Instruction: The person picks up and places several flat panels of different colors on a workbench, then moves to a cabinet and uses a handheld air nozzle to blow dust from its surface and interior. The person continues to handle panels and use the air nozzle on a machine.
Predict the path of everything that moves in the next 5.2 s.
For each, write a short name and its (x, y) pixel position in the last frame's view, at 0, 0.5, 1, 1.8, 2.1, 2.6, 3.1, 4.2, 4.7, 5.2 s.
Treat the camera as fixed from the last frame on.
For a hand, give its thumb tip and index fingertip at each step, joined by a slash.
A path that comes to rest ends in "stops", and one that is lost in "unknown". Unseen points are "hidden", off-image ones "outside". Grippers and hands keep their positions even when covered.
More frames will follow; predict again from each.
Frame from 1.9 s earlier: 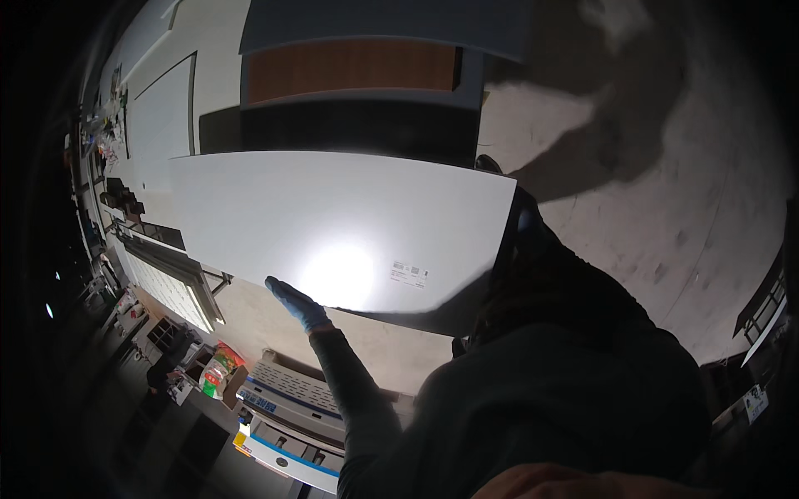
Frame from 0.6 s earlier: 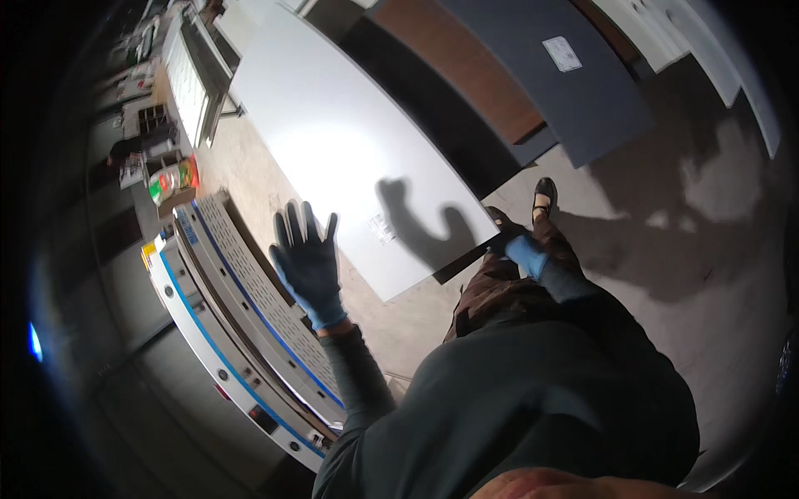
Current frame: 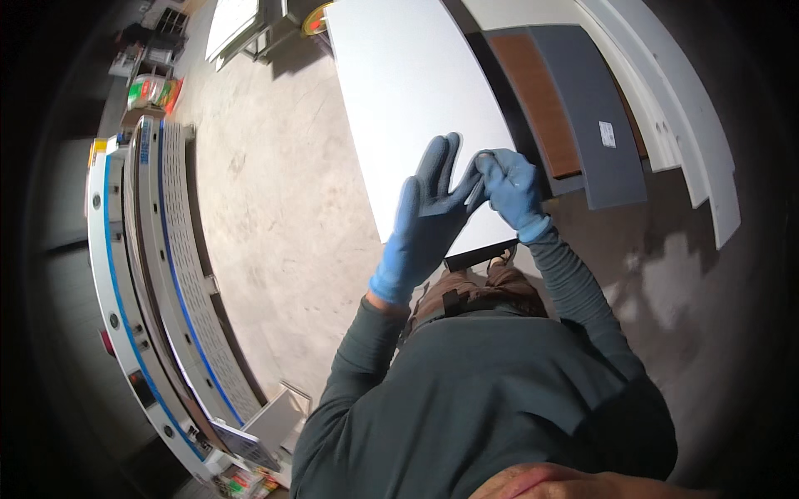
narrow dark gray panel: (592, 112) (592, 112) (592, 112) (577, 115) (592, 109) (548, 81) (447, 119) (476, 112) stops
brown wood-grain panel: (539, 100) (539, 100) (539, 100) (534, 106) (541, 107) (476, 65) (372, 112) (376, 123) stops
wide dark gray panel with two hinge holes: (512, 112) (512, 112) (512, 112) (512, 112) (512, 112) (512, 112) (512, 112) (543, 121) (536, 122) (572, 151)
left hand: (410, 186)/(451, 141) (410, 145)/(449, 112) (538, 119)/(531, 116) (555, 120)/(543, 129) (550, 110)/(547, 129) (467, 72)/(477, 92) (360, 136)/(371, 157) (563, 199)/(570, 200) (556, 187)/(564, 183) (586, 222)/(594, 221)
right hand: (479, 155)/(476, 164) (460, 245)/(444, 226) (597, 146)/(601, 138) (624, 122)/(627, 133) (632, 114)/(632, 129) (601, 88)/(602, 103) (505, 102)/(513, 121) (538, 51)/(538, 33) (530, 44)/(530, 24) (559, 63)/(568, 57)

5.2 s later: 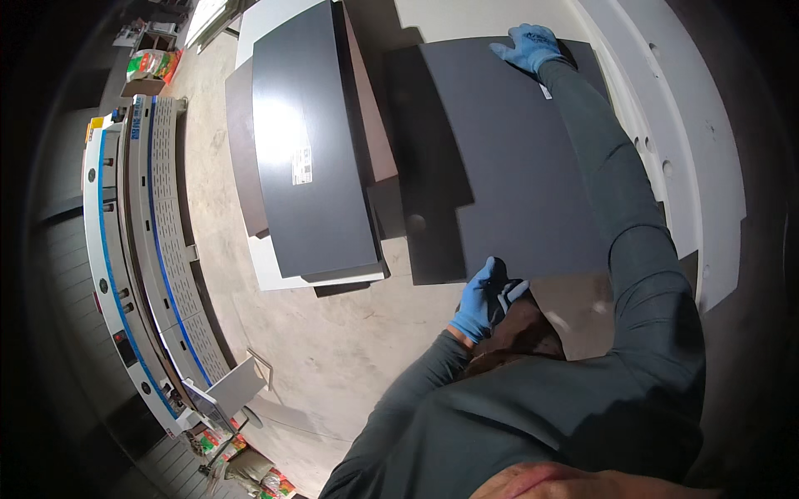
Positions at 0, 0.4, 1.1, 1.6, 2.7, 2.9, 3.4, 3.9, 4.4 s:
wide dark gray panel with two hinge holes: (506, 162) (530, 212) (691, 414) (734, 375) (789, 278) hidden hidden hidden hidden
left hand: (491, 261)/(502, 262) (497, 296)/(510, 292) (526, 345)/(528, 350) (724, 366)/(723, 350) unknown
right hand: (495, 46)/(516, 38) (515, 65)/(538, 61) unknown

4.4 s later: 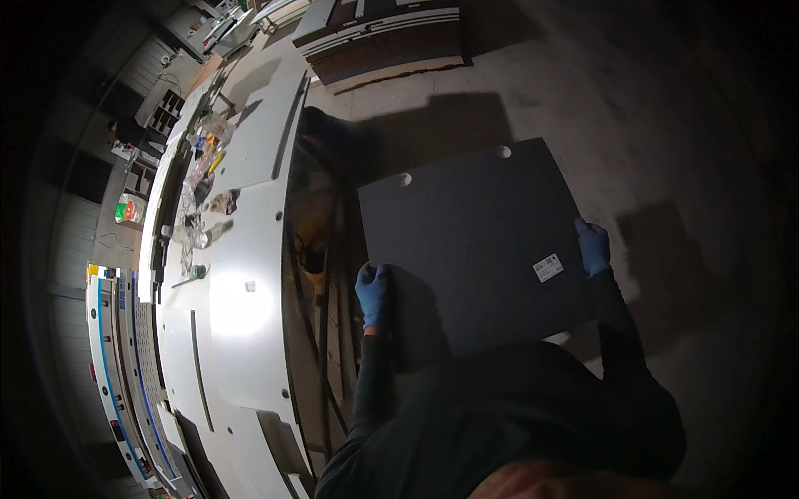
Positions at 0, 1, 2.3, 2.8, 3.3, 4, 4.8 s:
wide dark gray panel with two hinge holes: (474, 249) (392, 43) (370, 16) (369, 16) (365, 9) (374, 24) (374, 23)
left hand: (383, 266)/(377, 260) (336, 56)/(336, 60) (338, 23)/(336, 26) (339, 22)/(337, 24) (334, 14)/(336, 15) (350, 40)/(351, 41) (350, 41)/(350, 42)
right hand: (578, 221)/(578, 237) (451, 26)/(454, 32) (404, 5)/(409, 10) (402, 7)/(409, 10) (402, 3)/(406, 4) (399, 26)/(400, 32) (400, 22)/(399, 27)

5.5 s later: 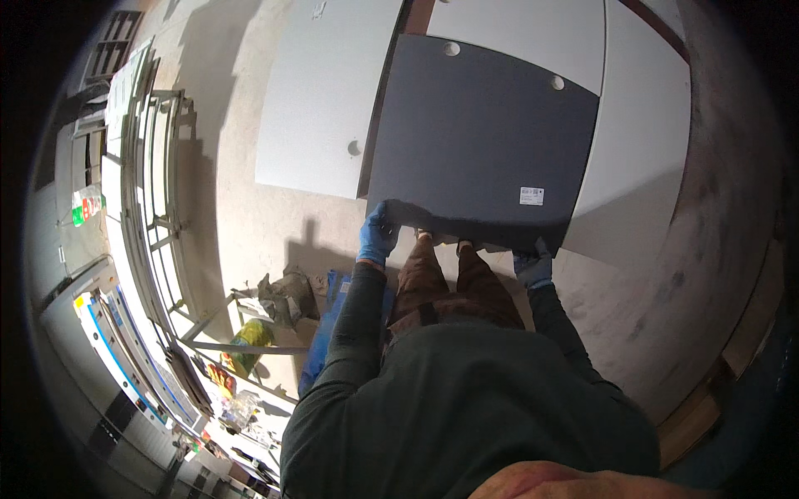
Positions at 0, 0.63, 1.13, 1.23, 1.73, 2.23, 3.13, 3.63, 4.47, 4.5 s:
wide dark gray panel with two hinge holes: (481, 140) (484, 148) (457, 266) (445, 296) (358, 445) (400, 483) (344, 426) (292, 431) (239, 398) (240, 397)
left hand: (397, 223)/(389, 206) (387, 226)/(386, 206) (381, 367)/(379, 357) (389, 408)/(392, 401) outside outside (398, 462)/(393, 459) (332, 469)/(329, 467) (268, 438)/(265, 436) (268, 437)/(265, 436)
right hand: (538, 238)/(534, 230) (558, 257)/(551, 246) (593, 304)/(585, 281) (599, 312)/(591, 287) (498, 448)/(465, 431) (407, 494)/(404, 494) (330, 405)/(330, 405) (290, 424)/(291, 424) (259, 400)/(248, 401) (259, 399)/(248, 399)

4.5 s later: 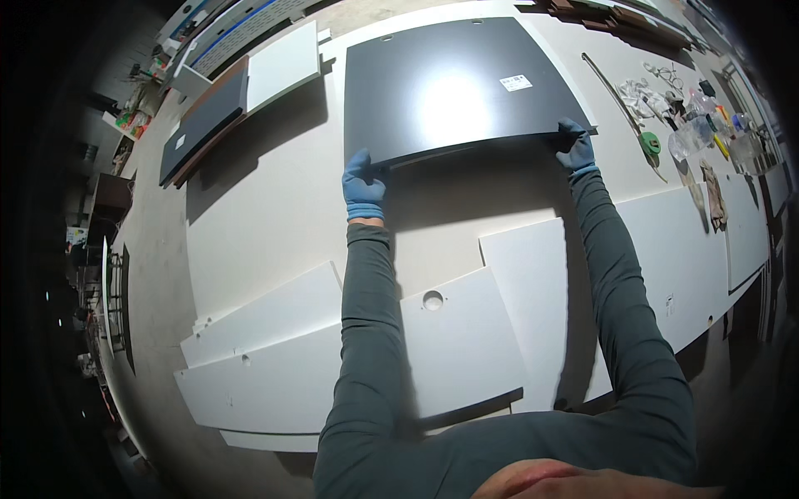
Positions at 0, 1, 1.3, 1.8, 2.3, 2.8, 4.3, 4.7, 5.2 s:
narrow dark gray panel: (202, 125) (202, 125) (202, 125) (202, 125) (202, 125) (202, 125) (202, 125) (194, 165) (190, 176)
brown wood-grain panel: (211, 143) (211, 143) (211, 143) (211, 143) (211, 143) (211, 143) (211, 143) (206, 122) (222, 126)
wide dark gray panel with two hinge holes: (454, 90) (419, 102) stops
left hand: (364, 160)/(363, 149) (309, 434)/(323, 427) (268, 484)/(271, 475) (218, 480)/(220, 473) (165, 431)/(168, 426) (140, 390)/(141, 383) (125, 211)/(128, 198) (140, 190)/(145, 173) (143, 183)/(150, 186)
right hand: (555, 151)/(562, 123) (428, 320)/(430, 298) (295, 433)/(279, 421) (259, 402)/(250, 383) (209, 387)/(202, 376) (175, 388)/(172, 380) (151, 246)/(162, 246) (156, 203)/(163, 210) (165, 208)/(167, 206)

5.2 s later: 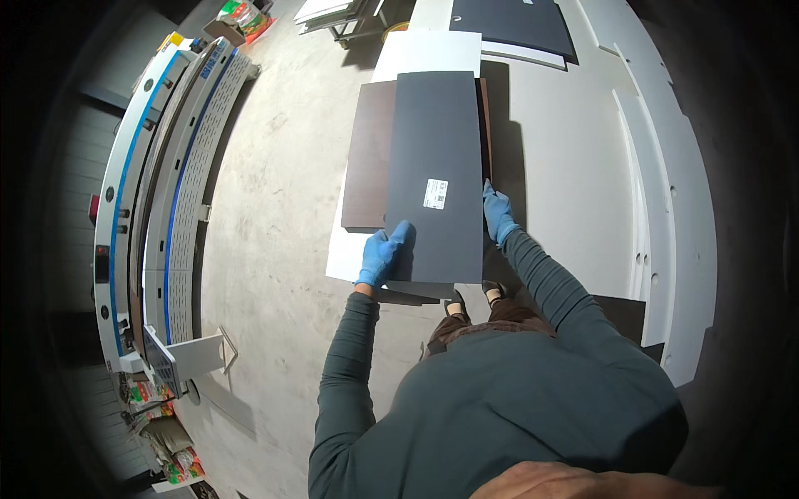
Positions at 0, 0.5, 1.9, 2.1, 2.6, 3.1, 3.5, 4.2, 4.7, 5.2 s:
narrow dark gray panel: (437, 172) (428, 158) (680, 249) (678, 251) (702, 279) (702, 279) (702, 279) (702, 279) hidden hidden
brown wood-grain panel: (371, 156) (495, 167) (650, 488) (621, 496) (651, 467) (751, 401) hidden hidden hidden (716, 34)
left hand: (405, 225)/(401, 244) (371, 227)/(380, 243) (667, 288)/(666, 283) (672, 281)/(666, 284) (719, 328)/(715, 323) (719, 366)/(710, 378) (757, 314)/(753, 319) (761, 171)/(754, 171) (735, 94)/(736, 101) (699, 42)/(696, 43)
right hand: (489, 179)/(475, 196) (510, 205)/(506, 206) outside outside (636, 483)/(633, 487) (737, 428)/(733, 431) (770, 369)/(766, 372) unknown

